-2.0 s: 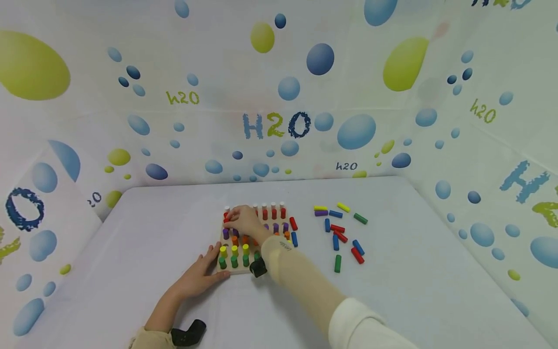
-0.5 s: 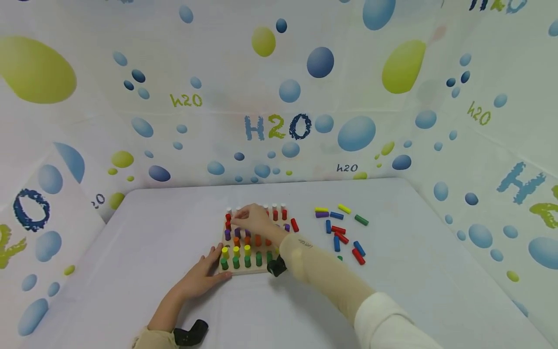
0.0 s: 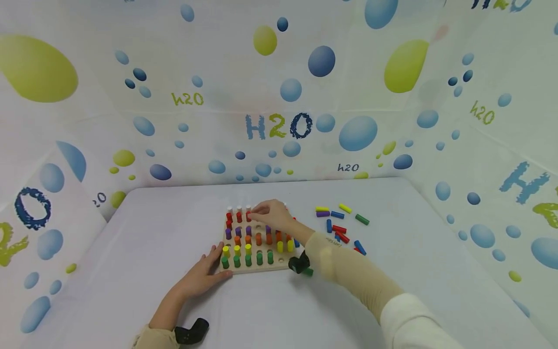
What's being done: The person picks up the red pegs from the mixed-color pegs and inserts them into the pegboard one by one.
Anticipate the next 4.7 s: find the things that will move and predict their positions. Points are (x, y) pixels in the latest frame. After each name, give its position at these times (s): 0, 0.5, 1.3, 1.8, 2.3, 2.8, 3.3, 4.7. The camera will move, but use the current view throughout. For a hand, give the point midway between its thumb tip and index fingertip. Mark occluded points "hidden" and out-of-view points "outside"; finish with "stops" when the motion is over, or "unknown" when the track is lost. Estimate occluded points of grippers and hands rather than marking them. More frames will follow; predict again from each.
right hand: (243, 215) (262, 210) (286, 213) (289, 214) (287, 219) (286, 221) (286, 221) (295, 209)

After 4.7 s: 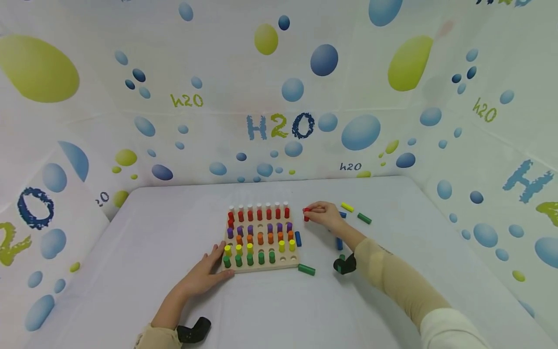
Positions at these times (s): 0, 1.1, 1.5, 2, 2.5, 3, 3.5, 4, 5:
red wooden peg: (306, 214) (269, 211) (255, 213) (242, 216) (239, 220) stops
right hand: (299, 210) (262, 209) (248, 211) (233, 214) (230, 218) (232, 221) (232, 221) (242, 220) (270, 220)

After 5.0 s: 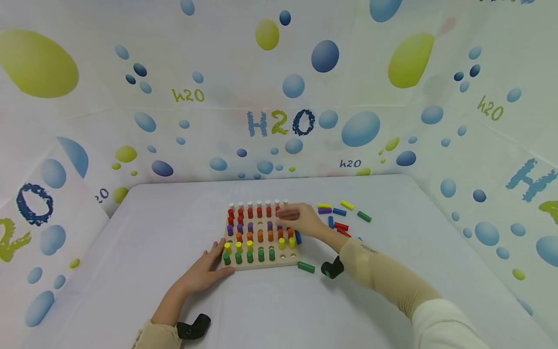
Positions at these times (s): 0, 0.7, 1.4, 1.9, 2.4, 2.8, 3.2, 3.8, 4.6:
right hand: (270, 218) (299, 218) (326, 220) (330, 220) (329, 224) (328, 226) (328, 229) (328, 223) (335, 215)

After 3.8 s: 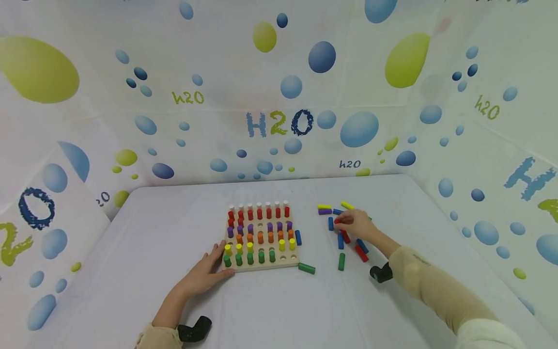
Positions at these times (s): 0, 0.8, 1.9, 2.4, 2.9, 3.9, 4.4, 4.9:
red wooden peg: (340, 221) (339, 219) (300, 212) (283, 211) (261, 214) (251, 219) (251, 221) (251, 224)
right hand: (329, 223) (335, 216) (295, 209) (276, 209) (255, 210) (242, 218) stops

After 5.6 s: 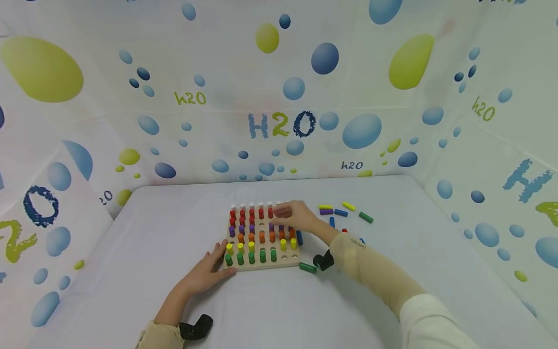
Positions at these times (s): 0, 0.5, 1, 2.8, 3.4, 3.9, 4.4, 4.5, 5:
red wooden peg: (344, 231) (344, 231) (344, 231) (351, 242) (347, 237) (348, 233) (348, 231) (345, 230) (325, 226)
right hand: (265, 216) (284, 220) (310, 222) (340, 236) (336, 240) (337, 234) (341, 226) (339, 225) (319, 221)

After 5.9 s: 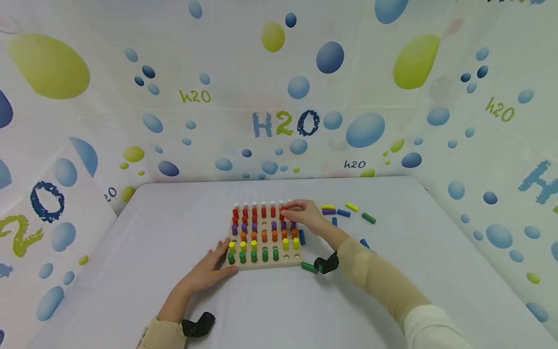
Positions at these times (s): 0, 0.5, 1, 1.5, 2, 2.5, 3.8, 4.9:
red wooden peg: (282, 214) (269, 212) (265, 214) (263, 220) stops
right hand: (276, 209) (262, 209) (258, 211) (254, 218) (256, 222) (257, 222) (317, 229) (350, 241)

